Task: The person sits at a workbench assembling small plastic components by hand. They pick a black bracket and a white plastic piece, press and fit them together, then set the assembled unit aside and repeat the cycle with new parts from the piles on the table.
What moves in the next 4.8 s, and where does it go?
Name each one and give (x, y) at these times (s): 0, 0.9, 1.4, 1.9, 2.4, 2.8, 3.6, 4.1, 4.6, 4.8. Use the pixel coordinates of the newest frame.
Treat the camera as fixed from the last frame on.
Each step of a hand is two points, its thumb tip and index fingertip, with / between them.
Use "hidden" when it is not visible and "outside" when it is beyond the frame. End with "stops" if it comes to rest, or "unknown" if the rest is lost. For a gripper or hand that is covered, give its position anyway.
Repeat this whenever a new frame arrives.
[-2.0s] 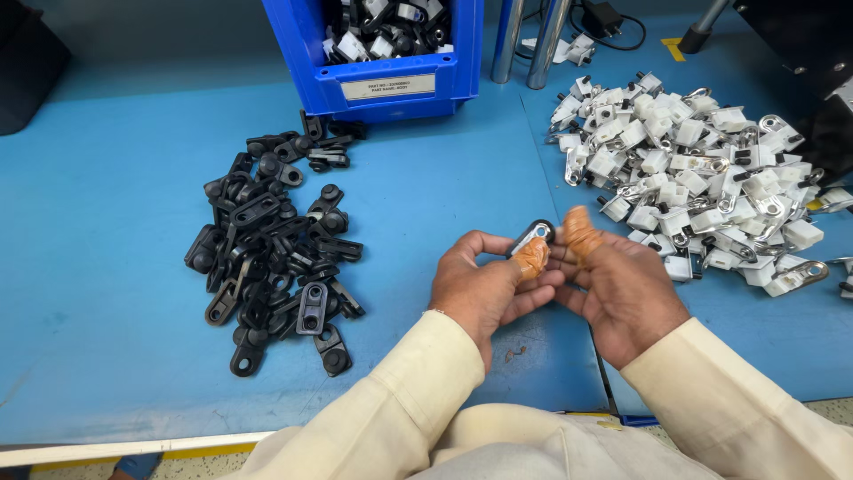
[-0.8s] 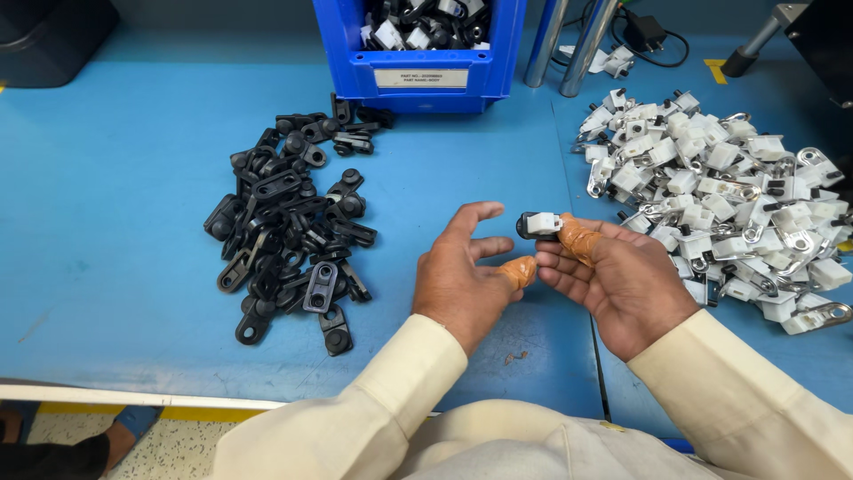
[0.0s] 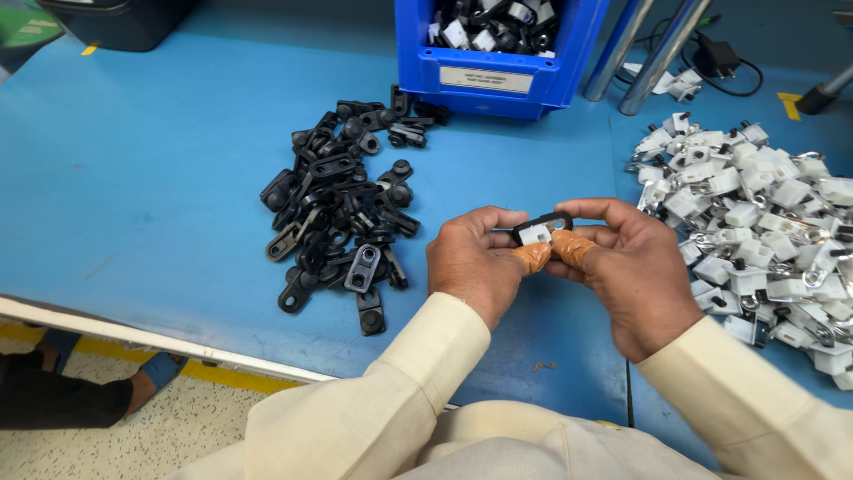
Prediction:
black bracket: hidden hidden hidden hidden hidden (489, 187) (508, 272) (552, 286) (552, 284) (545, 281)
white plastic piece with metal tab: hidden hidden hidden hidden (655, 252) (649, 242) (574, 241) (567, 258) (559, 259) (553, 262)
left hand: (542, 251)/(525, 224) (405, 233)/(407, 219) (464, 254)/(462, 246) (376, 163)/(376, 154) (427, 143)/(416, 133) (465, 183)/(488, 166) (500, 259)/(489, 240) (537, 266)/(522, 273) (527, 268)/(521, 280) (523, 258)/(522, 273)
right hand: (561, 238)/(559, 211) (673, 308)/(678, 275) (645, 205)/(651, 175) (636, 235)/(640, 205) (648, 273)/(662, 242) (657, 268)/(659, 230) (568, 255)/(579, 230) (567, 277)/(578, 245) (563, 278)/(567, 245) (559, 280)/(558, 249)

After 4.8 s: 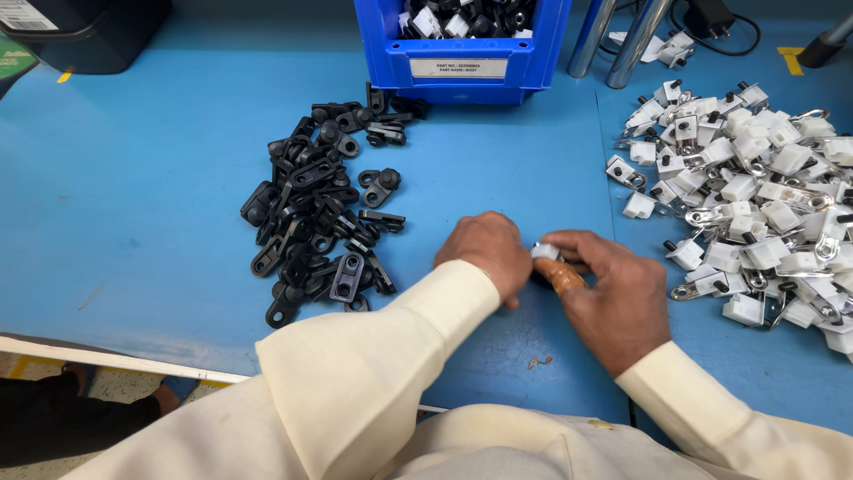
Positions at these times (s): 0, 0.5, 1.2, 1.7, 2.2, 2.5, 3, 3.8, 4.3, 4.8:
black bracket: (540, 272) (542, 275) (538, 269) (530, 248) (518, 243) (540, 251) (528, 242) (541, 232) (534, 221) (536, 223)
white plastic piece with metal tab: (545, 252) (542, 249) (541, 245) (542, 230) (525, 236) (545, 242) (536, 235) (550, 225) (541, 213) (542, 214)
left hand: (515, 250)/(516, 265) (517, 264)/(510, 258) (516, 263)/(526, 264) (526, 271)/(525, 263) (520, 268)/(501, 229) (544, 269)/(544, 229) (549, 251)/(530, 224) (541, 253)/(544, 212) (552, 233)/(531, 203) (551, 239)/(533, 207)
right hand: (553, 270)/(550, 238) (545, 262)/(540, 235) (551, 254)/(539, 238) (552, 240)/(544, 230) (549, 224)/(547, 243) (561, 237)/(558, 262) (573, 240)/(554, 248) (571, 234)/(558, 244) (584, 240)/(566, 240) (579, 235)/(565, 237)

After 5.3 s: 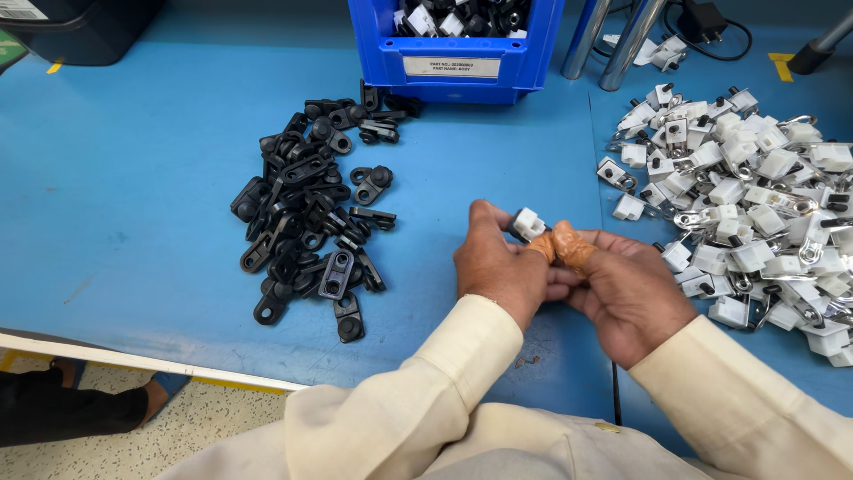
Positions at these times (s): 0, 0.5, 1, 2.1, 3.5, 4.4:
black bracket: (522, 231) (551, 246) (557, 239) (546, 227) (552, 237) hidden
white plastic piece with metal tab: (529, 224) (555, 248) (560, 244) (546, 226) (552, 236) hidden
left hand: (541, 244)/(516, 222) (551, 259)/(544, 240) (561, 255)/(549, 251) (526, 262)/(537, 243) (552, 260)/(530, 228) (332, 185)/(338, 172)
right hand: (569, 231)/(555, 246) (585, 223)/(576, 235) (586, 224)/(577, 234) (577, 251)/(560, 247) (582, 216)/(574, 220) (621, 196)/(643, 166)

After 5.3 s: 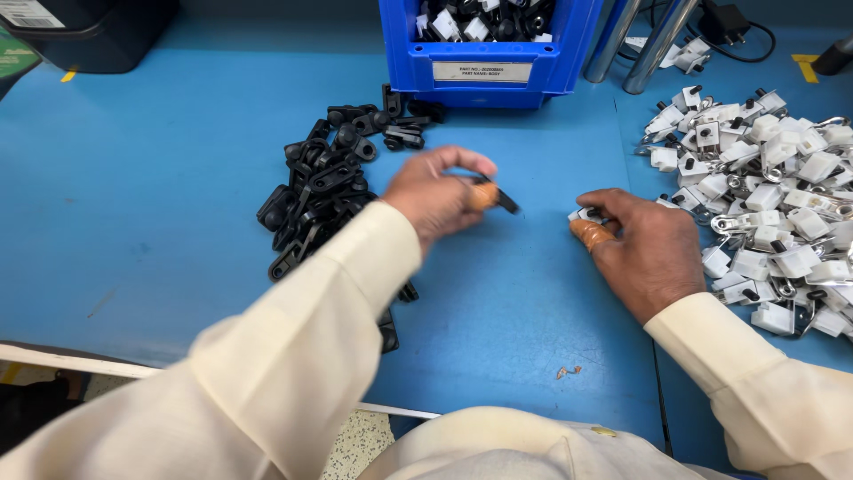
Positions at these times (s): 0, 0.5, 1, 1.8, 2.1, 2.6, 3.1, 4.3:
black bracket: (501, 197) (511, 240) (533, 254) (545, 255) (575, 267) (574, 264) (559, 259) (567, 263)
white plastic piece with metal tab: (584, 216) (572, 237) (580, 253) (591, 260) (594, 249) (585, 240) (570, 254) (569, 242)
left hand: (488, 190)/(490, 175) (500, 238)/(500, 217) (524, 246)/(516, 235) (528, 243)/(516, 244) (561, 255)/(548, 253) (553, 253)/(545, 271) (538, 260)/(532, 262) (548, 264)/(537, 253)
right hand: (571, 227)/(587, 197) (568, 250)/(572, 219) (589, 269)/(585, 246) (581, 274)/(592, 241) (599, 266)/(600, 231) (580, 254)/(591, 226) (580, 264)/(574, 236) (568, 253)/(562, 226)

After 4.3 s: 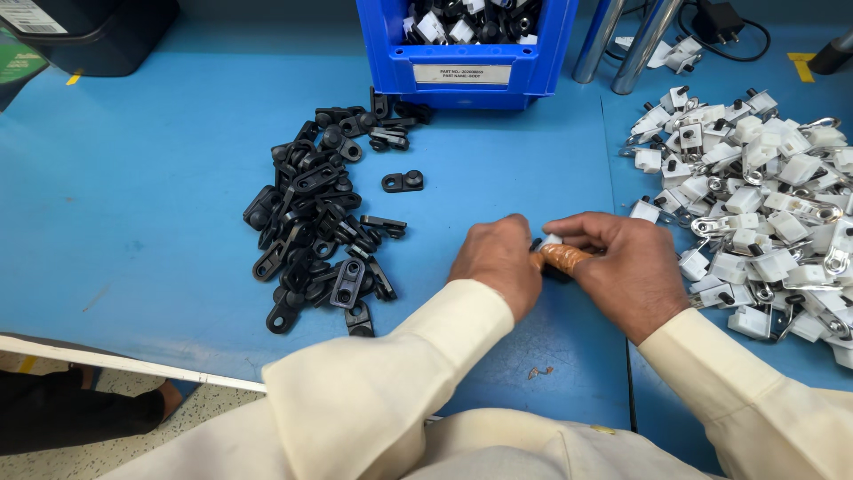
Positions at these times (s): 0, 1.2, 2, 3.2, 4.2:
black bracket: (549, 264) (554, 263) (547, 254) (539, 235) (552, 246)
left hand: (530, 265)/(520, 253) (555, 259)/(534, 266) (531, 248)/(541, 250) (544, 255)/(540, 257) (556, 264)/(551, 266)
right hand: (549, 254)/(545, 227) (561, 243)/(552, 225) (552, 237)/(554, 218) (561, 225)/(553, 238) (577, 244)/(566, 245)

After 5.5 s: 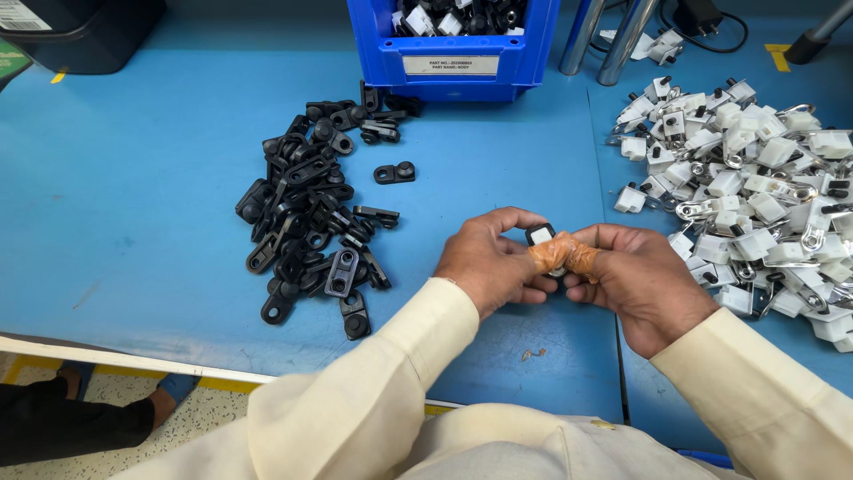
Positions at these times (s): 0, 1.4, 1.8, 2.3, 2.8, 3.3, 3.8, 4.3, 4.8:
black bracket: (542, 243) (548, 243) (557, 223) (554, 233) (542, 245) (532, 253) (528, 251) (529, 246) (524, 240)
white plastic piece with metal tab: (542, 239) (552, 234) (559, 219) (560, 231) (543, 249) (533, 259) (529, 255) (537, 248) (528, 238)
left hand: (551, 254)/(546, 221) (541, 226)/(565, 238) (544, 233)/(559, 234) (538, 251)/(555, 238) (551, 264)/(542, 248) (552, 268)/(528, 250) (544, 267)/(521, 251) (540, 266)/(519, 222) (516, 242)/(513, 224)
right hand: (570, 249)/(560, 252) (588, 211)/(572, 220) (578, 230)/(570, 243) (587, 233)/(567, 242) (575, 234)/(569, 244) (563, 252)/(552, 248) (558, 244)/(546, 243) (563, 242)/(554, 242) (558, 222)/(544, 229)

